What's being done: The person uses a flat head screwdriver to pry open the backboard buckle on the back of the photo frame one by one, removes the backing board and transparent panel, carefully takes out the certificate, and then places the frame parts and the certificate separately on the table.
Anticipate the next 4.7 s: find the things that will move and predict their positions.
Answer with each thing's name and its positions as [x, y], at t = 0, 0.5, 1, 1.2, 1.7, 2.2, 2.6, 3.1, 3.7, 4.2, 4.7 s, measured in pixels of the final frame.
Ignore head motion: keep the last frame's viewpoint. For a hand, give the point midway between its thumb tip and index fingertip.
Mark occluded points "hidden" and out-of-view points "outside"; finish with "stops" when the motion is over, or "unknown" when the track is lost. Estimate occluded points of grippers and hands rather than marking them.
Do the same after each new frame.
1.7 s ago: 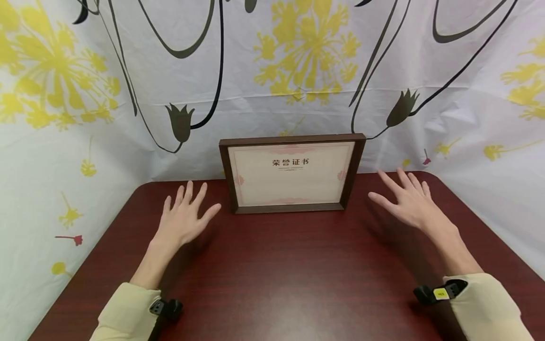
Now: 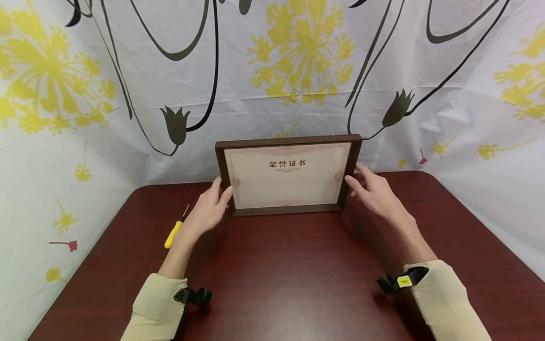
brown wooden photo frame: [289, 176] [289, 179] [290, 182] [290, 182] [291, 182] [292, 183] [293, 185] [298, 200] [297, 215] [298, 221] [297, 227]
left hand: [229, 181] [227, 180] [226, 186] [225, 185] [228, 189] [231, 195] [230, 194] [235, 202] [240, 214] [239, 220] [238, 227]
right hand: [353, 171] [358, 172] [361, 174] [364, 178] [359, 177] [365, 184] [368, 186] [367, 193] [357, 206] [356, 212] [362, 226]

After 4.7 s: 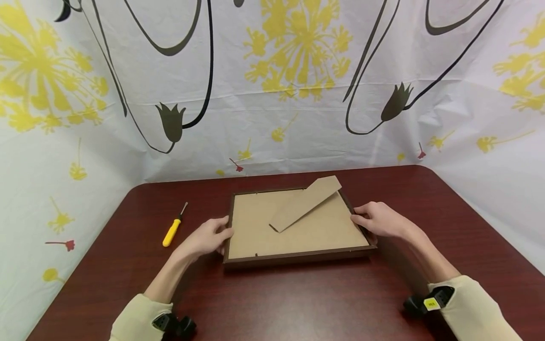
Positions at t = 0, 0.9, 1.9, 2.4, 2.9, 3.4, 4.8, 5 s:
brown wooden photo frame: [295, 224] [295, 227] [296, 231] [296, 236] [295, 236] [295, 236] [295, 241] [295, 241]
left hand: [236, 224] [236, 229] [237, 213] [236, 229] [231, 220] [234, 212] [247, 220] [250, 219]
right hand: [361, 222] [353, 221] [360, 225] [356, 213] [359, 217] [365, 224] [363, 227] [360, 228]

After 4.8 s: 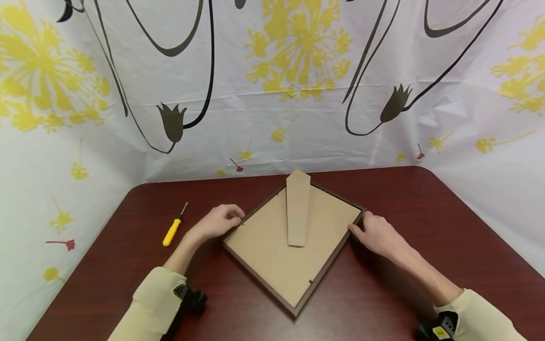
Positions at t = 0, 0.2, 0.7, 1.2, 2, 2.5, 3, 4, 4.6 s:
left hand: [247, 219] [250, 219] [252, 235] [254, 231] [257, 223] [256, 226] [255, 225] [202, 207] [184, 216]
right hand: [362, 227] [359, 228] [350, 213] [345, 218] [340, 217] [336, 212] stops

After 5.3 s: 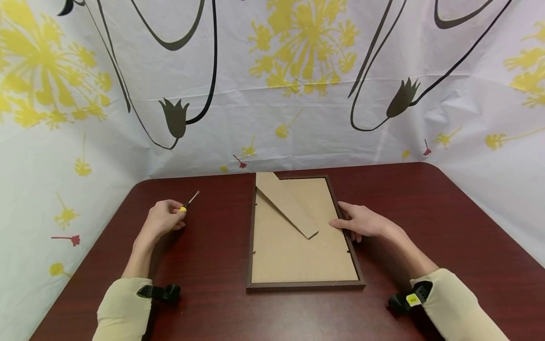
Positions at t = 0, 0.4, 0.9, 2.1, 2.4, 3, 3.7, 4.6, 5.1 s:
yellow-handled flat head screwdriver: [183, 208] [193, 203] [211, 204] [270, 223] [284, 229] [303, 241] [316, 247] [326, 242] [348, 235]
left hand: [189, 212] [199, 204] [219, 207] [279, 227] [293, 234] [308, 247] [322, 252] [330, 248] [349, 235]
right hand: [340, 211] [340, 211] [339, 212] [338, 212] [339, 212] [338, 212] [338, 211] [337, 212] [343, 231]

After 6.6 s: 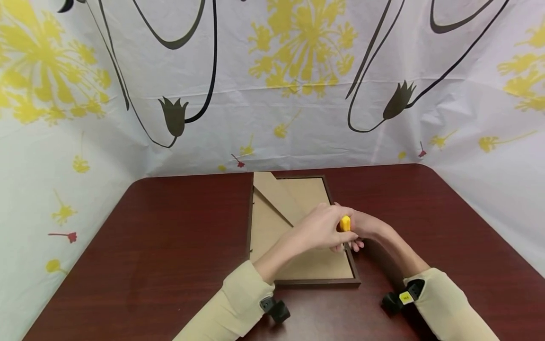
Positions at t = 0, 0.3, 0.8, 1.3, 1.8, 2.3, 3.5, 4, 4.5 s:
yellow-handled flat head screwdriver: [346, 226] [350, 226] [339, 226] [312, 221] [275, 213] [264, 216] [281, 248] [269, 227] [274, 241]
left hand: [357, 233] [361, 233] [353, 236] [321, 224] [283, 215] [268, 219] [281, 249] [270, 230] [274, 242]
right hand: [342, 228] [344, 230] [332, 217] [335, 212] [332, 212] [340, 219] [341, 218] [350, 232] [349, 223]

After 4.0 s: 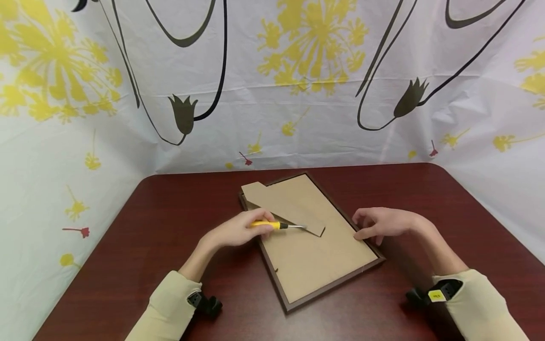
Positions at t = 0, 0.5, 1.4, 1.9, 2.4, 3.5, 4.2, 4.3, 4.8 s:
brown wooden photo frame: [307, 234] [304, 235] [303, 235] [297, 230] [295, 229] [295, 227] stops
yellow-handled flat head screwdriver: [278, 225] [282, 239] [257, 217] [258, 225] [246, 215] [253, 229] [259, 227] [261, 226] [267, 218]
left hand: [279, 228] [282, 240] [259, 218] [259, 225] [246, 218] [251, 231] [259, 230] [261, 228] [271, 217]
right hand: [359, 232] [358, 223] [371, 228] [367, 211] [364, 214] [358, 218] [351, 216] stops

